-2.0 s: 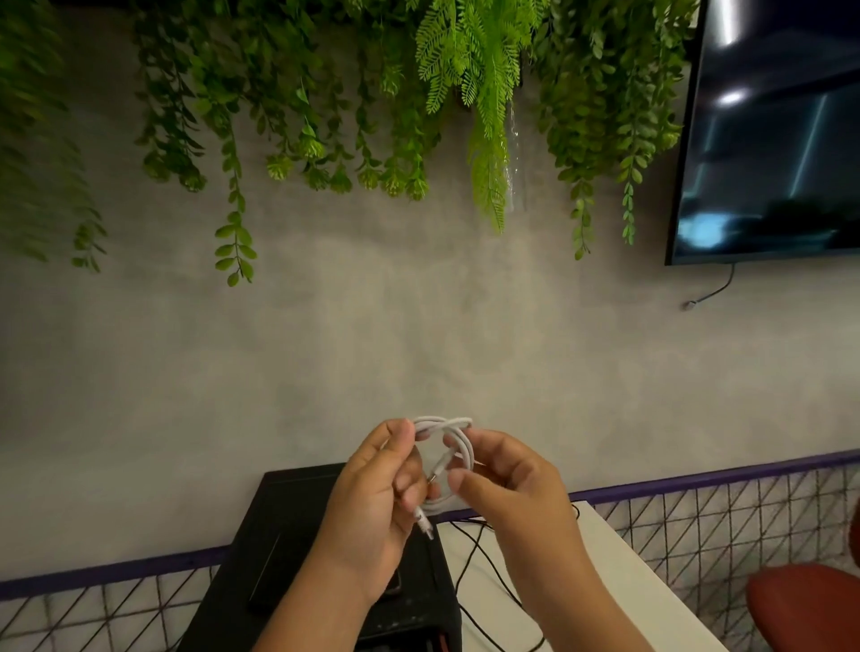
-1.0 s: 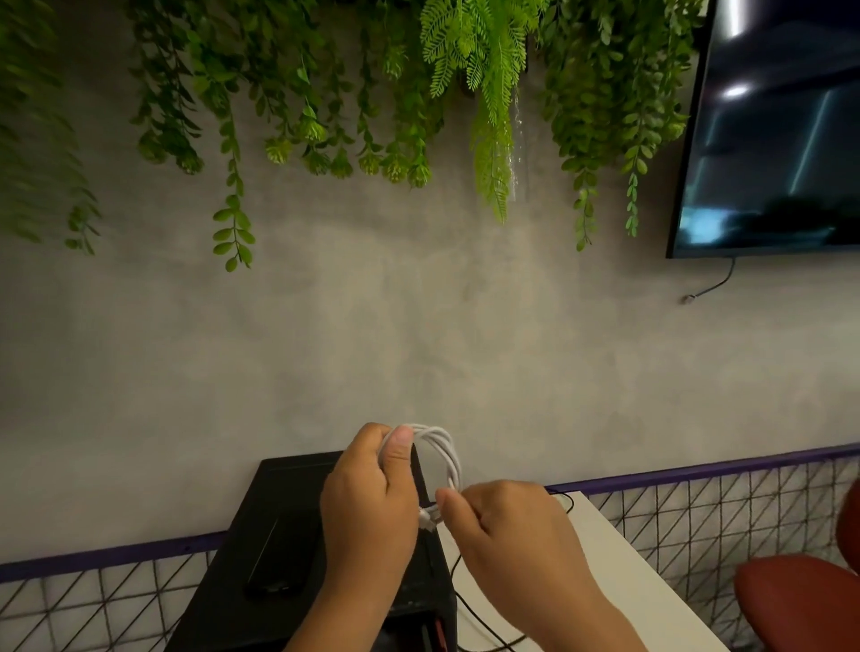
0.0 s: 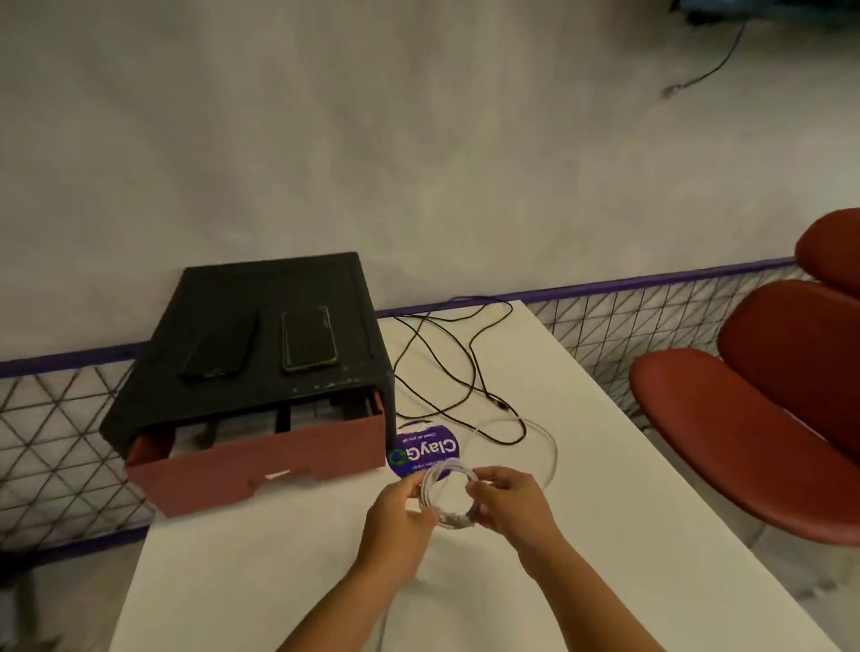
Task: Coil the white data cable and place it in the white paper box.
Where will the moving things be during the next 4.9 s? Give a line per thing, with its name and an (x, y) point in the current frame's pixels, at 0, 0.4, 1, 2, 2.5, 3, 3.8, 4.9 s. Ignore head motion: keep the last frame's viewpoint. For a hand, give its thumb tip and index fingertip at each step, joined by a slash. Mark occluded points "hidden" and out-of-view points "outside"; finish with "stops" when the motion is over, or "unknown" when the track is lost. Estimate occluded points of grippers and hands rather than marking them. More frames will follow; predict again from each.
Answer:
white data cable: (450, 493) (464, 561) (465, 560) (455, 561) stops
red plastic drawer: (262, 457) (262, 457) (262, 457) (269, 454) (253, 468) (244, 544) (237, 614) (242, 617)
white paper box: (317, 414) (317, 414) (317, 414) (317, 414) (317, 414) (317, 414) (317, 414) (282, 493)
left hand: (436, 502)/(429, 468) (465, 589)/(464, 552) (436, 553)/(420, 520) (213, 405)/(207, 404) (208, 406)/(211, 388) (208, 406)/(209, 388) (300, 486)/(284, 440) (246, 484)/(253, 484)
right hand: (468, 484)/(462, 479) (480, 562)/(476, 555) (485, 529)/(482, 524) (283, 454)/(288, 470) (268, 472)/(266, 486) (272, 546)/(268, 553) (324, 603)/(331, 626) (363, 605)/(387, 552)

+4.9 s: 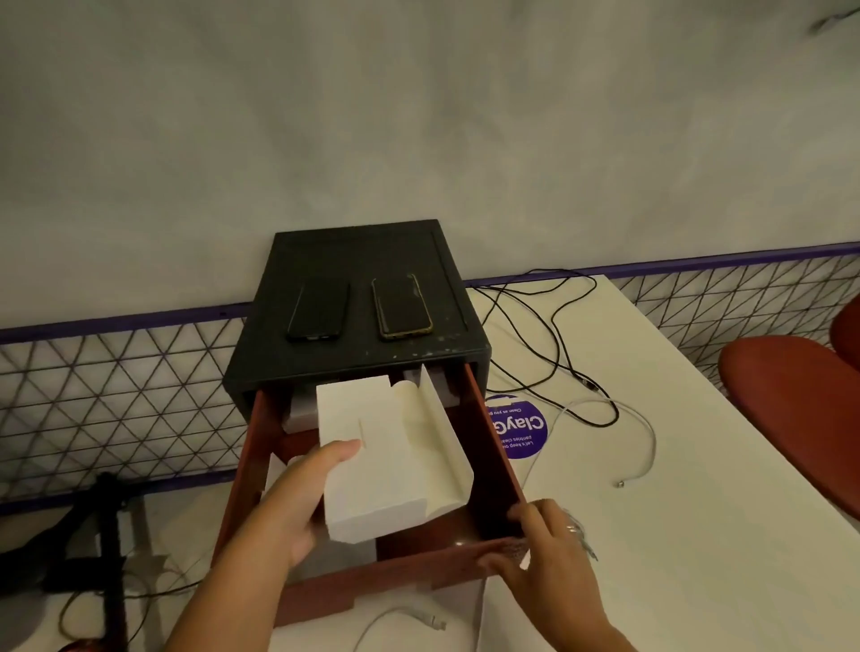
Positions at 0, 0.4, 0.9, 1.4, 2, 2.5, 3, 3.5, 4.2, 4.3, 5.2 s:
white data cable: (578, 535) (578, 535) (578, 535) (578, 535) (578, 535) (578, 535) (555, 536) (524, 429) (470, 434) (449, 436) hidden
white data cable: (558, 417) (558, 417) (558, 417) (558, 417) (558, 417) (558, 417) (558, 417) (558, 417) (558, 417) (558, 417) (527, 475)
red plastic drawer: (383, 571) (397, 504) (411, 426) (419, 396) (363, 402) stops
white paper box: (387, 454) (325, 455) (344, 458) (357, 453) (467, 435) (457, 435) (455, 442) (467, 463) (428, 451) (413, 452) (407, 452)
left hand: (364, 444)/(365, 444) (293, 446)/(310, 441) (315, 454)/(332, 445) (349, 476)/(343, 447) (415, 453)/(354, 393) (426, 489)/(392, 391) (424, 495)/(394, 398) (429, 500)/(424, 401) (386, 498)/(371, 413) (372, 497)/(367, 430) (374, 521)/(363, 501)
right hand: (472, 571)/(495, 523) (463, 489)/(486, 467) (449, 419)/(464, 399) (445, 406)/(464, 372) (526, 455)/(503, 423) (561, 515)/(559, 503) (585, 613)/(546, 559) (551, 420)/(517, 415) (525, 434)/(491, 409) (523, 451)/(496, 424) (486, 579)/(471, 587)

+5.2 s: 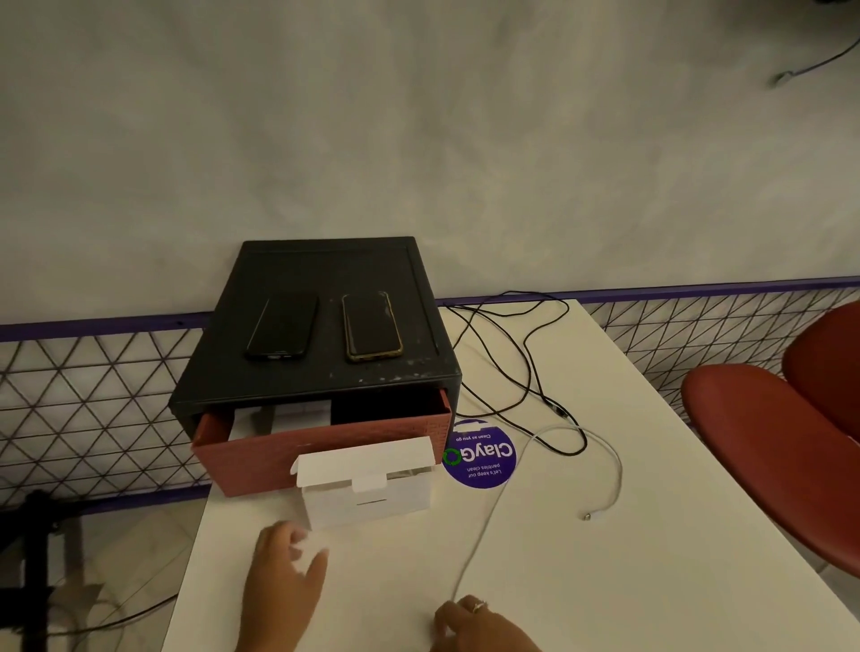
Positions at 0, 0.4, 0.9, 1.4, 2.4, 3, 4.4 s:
white data cable: (494, 505) (501, 499) (488, 427) (462, 270) (472, 303) (513, 250) (521, 305)
left hand: (329, 559)/(318, 538) (397, 612)/(396, 625) (388, 489)/(386, 557) (357, 279)/(377, 284) (494, 205)/(494, 192) (551, 196)/(572, 194) (497, 280)/(510, 272)
right hand: (446, 625)/(430, 632) (451, 611)/(454, 600) (538, 426)/(545, 435) (565, 320)/(562, 329) (503, 316)/(492, 315) (603, 199)/(590, 183) (610, 266)/(581, 275)

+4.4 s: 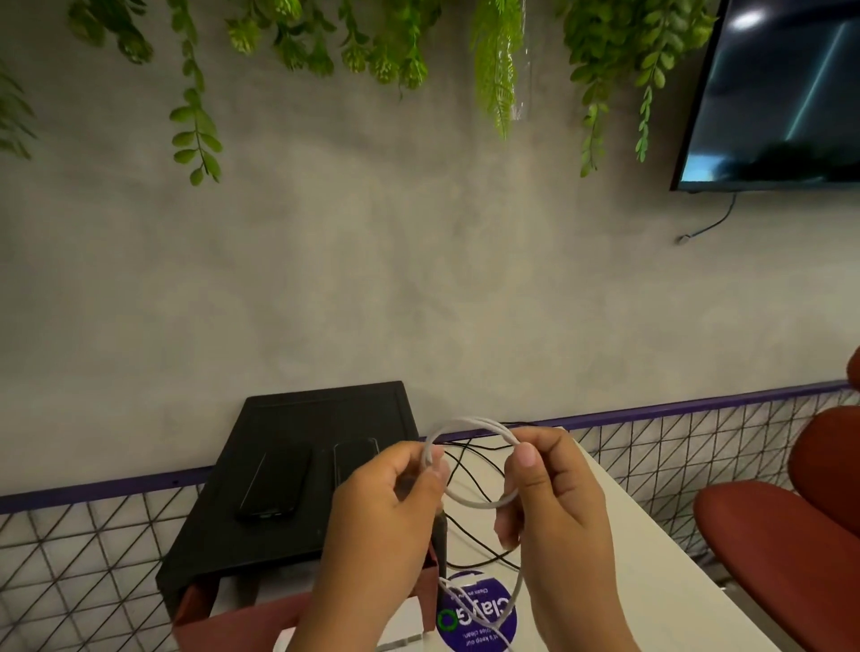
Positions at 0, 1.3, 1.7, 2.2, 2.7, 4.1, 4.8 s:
white data cable: (472, 461) (464, 495) (374, 431) (372, 432) (439, 473) (407, 444) (440, 456)
left hand: (441, 449)/(448, 443) (445, 436)/(485, 475) (330, 432)/(375, 409) (325, 417)/(382, 387) (468, 478)/(453, 421) (350, 419)/(396, 401) (464, 460)/(478, 430)
right hand: (515, 438)/(494, 446) (484, 445)/(471, 459) (523, 448)/(521, 445) (506, 488)/(498, 495) (463, 522)/(468, 533) (514, 462)/(507, 471) (464, 544)/(442, 547)

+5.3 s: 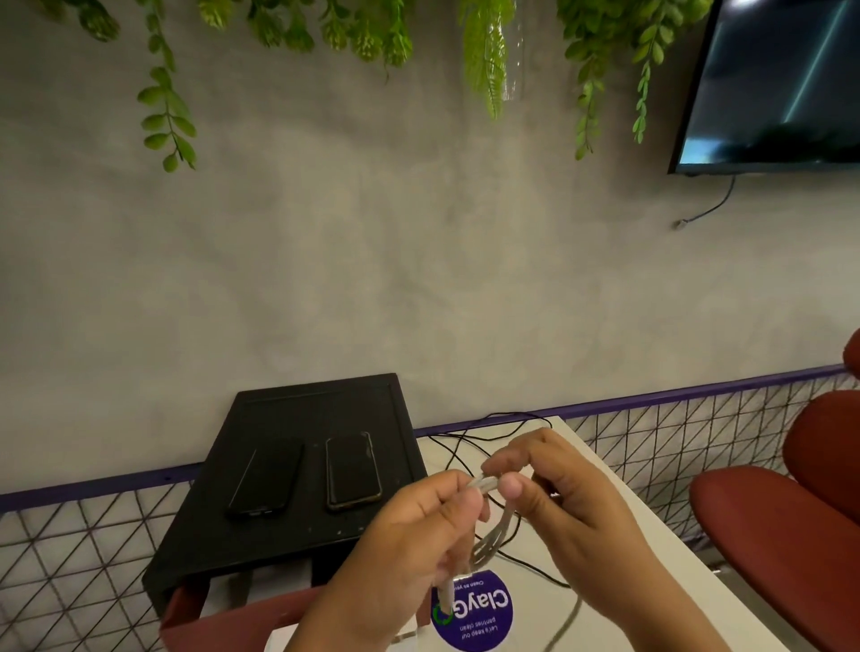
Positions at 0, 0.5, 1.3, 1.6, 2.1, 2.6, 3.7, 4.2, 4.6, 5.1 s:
white data cable: (486, 522) (488, 506) (462, 509) (411, 478) (422, 486) (477, 545) (464, 506) (435, 521) (420, 627) outside
left hand: (485, 470)/(496, 513) (467, 470)/(485, 518) (441, 470)/(461, 497) (367, 438)/(396, 461) (438, 477)/(452, 466) (479, 502)/(473, 565) (417, 452)/(449, 502) (405, 470)/(420, 443) (398, 592)/(408, 571) outside
right hand: (497, 484)/(467, 465) (502, 468)/(486, 465) (544, 436)/(550, 464) (480, 495)/(453, 484) (442, 586)/(424, 575) (475, 544)/(487, 570) (454, 503)/(459, 460) (481, 497)/(466, 481) (456, 618)/(429, 611) outside

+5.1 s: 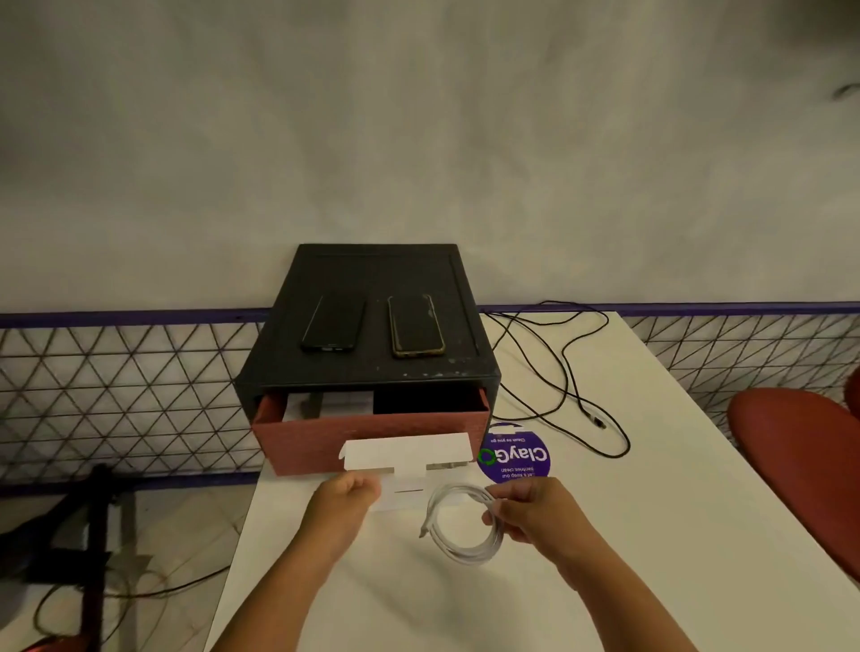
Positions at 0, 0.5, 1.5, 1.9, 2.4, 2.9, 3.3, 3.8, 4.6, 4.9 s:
white data cable: hidden hidden (486, 483) hidden hidden hidden (498, 513) (503, 533) hidden hidden
white data cable: (464, 523) (471, 533) (485, 544) (488, 508) (476, 536) (464, 525) (454, 515) (453, 530) hidden hidden
white paper box: (407, 470) (406, 470) (448, 490) (488, 515) (494, 516) (487, 537) (468, 530) (463, 551) (471, 568) (471, 570)
left hand: (376, 482)/(384, 486) (377, 503)/(363, 454) (422, 531)/(416, 465) (452, 545)/(458, 469) (470, 542)/(469, 465) (450, 559)/(455, 478) (426, 540)/(427, 473) (412, 554)/(412, 488) (425, 552)/(416, 494) (449, 569)/(441, 511)
right hand: (491, 505)/(477, 506) (496, 513)/(483, 514) (508, 523)/(495, 525) (520, 505)/(516, 510) (497, 509)/(508, 495) (484, 525)/(483, 515) (519, 503)/(510, 486) (502, 546)/(519, 483) (516, 549)/(512, 511) (472, 556)/(506, 509)

